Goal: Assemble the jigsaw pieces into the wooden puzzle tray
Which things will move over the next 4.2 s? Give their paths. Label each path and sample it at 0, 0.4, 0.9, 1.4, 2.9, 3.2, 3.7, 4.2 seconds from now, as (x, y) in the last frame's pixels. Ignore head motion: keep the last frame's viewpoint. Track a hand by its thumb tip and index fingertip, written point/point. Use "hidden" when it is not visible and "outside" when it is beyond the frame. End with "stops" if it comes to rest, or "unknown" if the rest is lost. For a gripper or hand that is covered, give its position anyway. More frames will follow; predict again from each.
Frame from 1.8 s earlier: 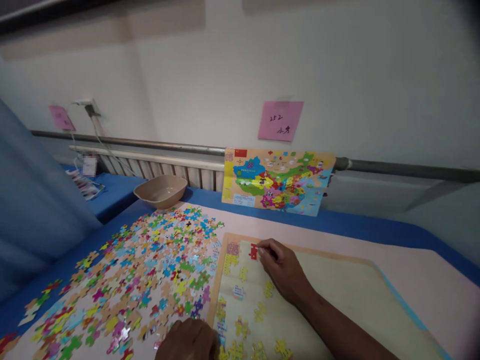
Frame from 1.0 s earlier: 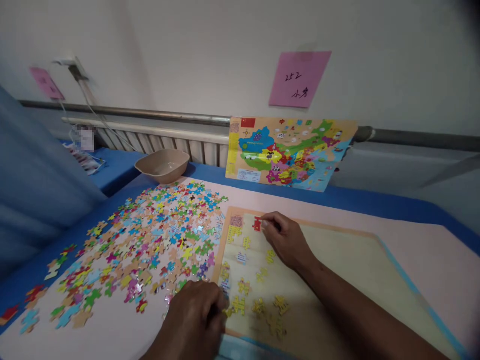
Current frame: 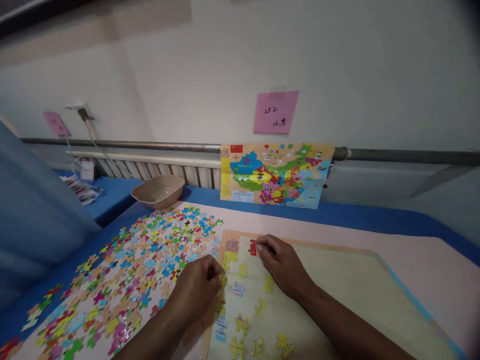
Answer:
left hand: (212, 283)/(220, 279) (208, 278)/(216, 281) (219, 298)/(226, 303) (239, 318)/(232, 292) (245, 333)/(231, 287) (245, 324)/(231, 283) (241, 316)/(231, 282) (237, 313)/(232, 283)
right hand: (258, 245)/(255, 250) (258, 245)/(255, 250) (257, 246)/(254, 250) (247, 262)/(238, 264) (237, 271)/(226, 273) (236, 272)/(226, 274) stops

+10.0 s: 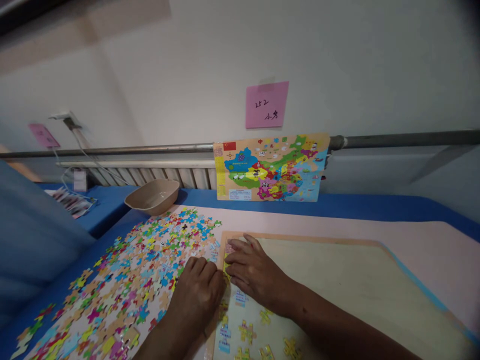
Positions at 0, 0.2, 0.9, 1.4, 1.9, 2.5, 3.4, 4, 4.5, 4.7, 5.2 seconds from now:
left hand: (221, 274)/(220, 287) (219, 277)/(223, 287) (221, 277)/(223, 286) (219, 285)/(224, 293) (222, 288)/(226, 295) (220, 283)/(228, 288) (222, 290)/(231, 289) (222, 290)/(231, 289) (224, 290)/(230, 290) (224, 292)/(230, 290) (221, 294)/(230, 291)
right hand: (230, 275)/(227, 277) (230, 275)/(227, 278) (232, 275)/(228, 278) (234, 283)/(231, 280) (233, 282)/(232, 281) (232, 278)/(231, 281) (236, 273)/(231, 279) (242, 275)/(232, 282) stops

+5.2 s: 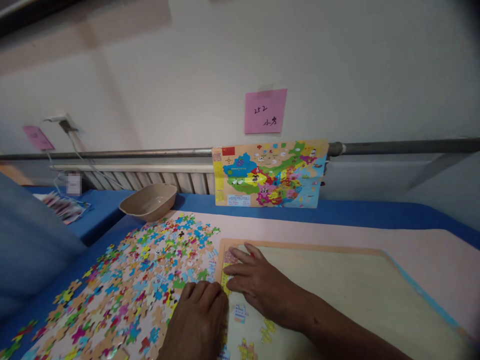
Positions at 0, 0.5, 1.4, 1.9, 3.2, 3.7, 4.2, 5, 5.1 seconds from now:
left hand: (218, 308)/(228, 304) (217, 307)/(226, 300) (218, 307)/(225, 308) (216, 293)/(223, 299) (211, 298)/(216, 303) (209, 294)/(217, 301) (213, 295)/(217, 300) (216, 285)/(219, 298) (215, 286)/(218, 300)

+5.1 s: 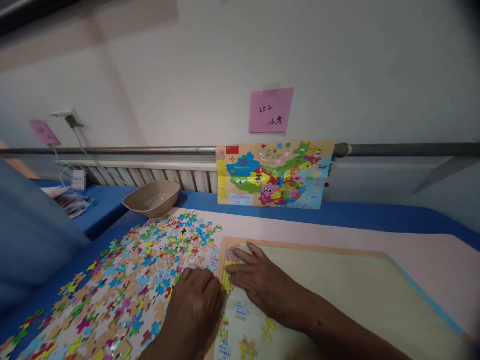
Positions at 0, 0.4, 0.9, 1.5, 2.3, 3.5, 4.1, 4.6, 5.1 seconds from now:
left hand: (217, 283)/(219, 297) (217, 288)/(219, 298) (217, 284)/(220, 296) (220, 294)/(224, 300) (218, 277)/(224, 287) (225, 287)/(227, 292) (219, 290)/(220, 307) (211, 287)/(211, 309) (211, 290)/(216, 304)
right hand: (245, 284)/(234, 292) (244, 283)/(232, 292) (243, 285)/(233, 293) (241, 283)/(232, 291) (241, 282)/(231, 289) (240, 283)/(230, 288) (241, 284)/(233, 291) (239, 282)/(227, 285) (238, 276)/(231, 282)

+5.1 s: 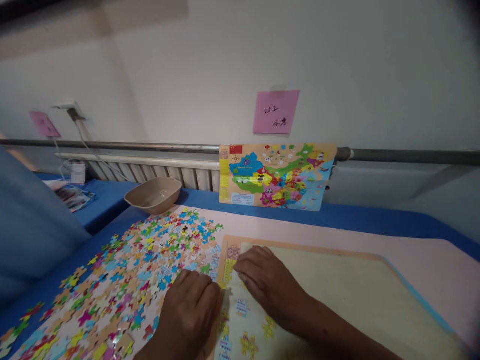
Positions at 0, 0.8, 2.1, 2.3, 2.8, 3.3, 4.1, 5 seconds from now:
yellow jigsaw piece: hidden (231, 290) (228, 297) (223, 298) (229, 335) outside outside outside
left hand: (214, 287)/(218, 300) (221, 303)/(231, 300) unknown
right hand: (240, 274)/(233, 280) (235, 295)/(234, 298) (232, 291)/(228, 292) (243, 272)/(238, 274) (259, 250)/(256, 255) stops

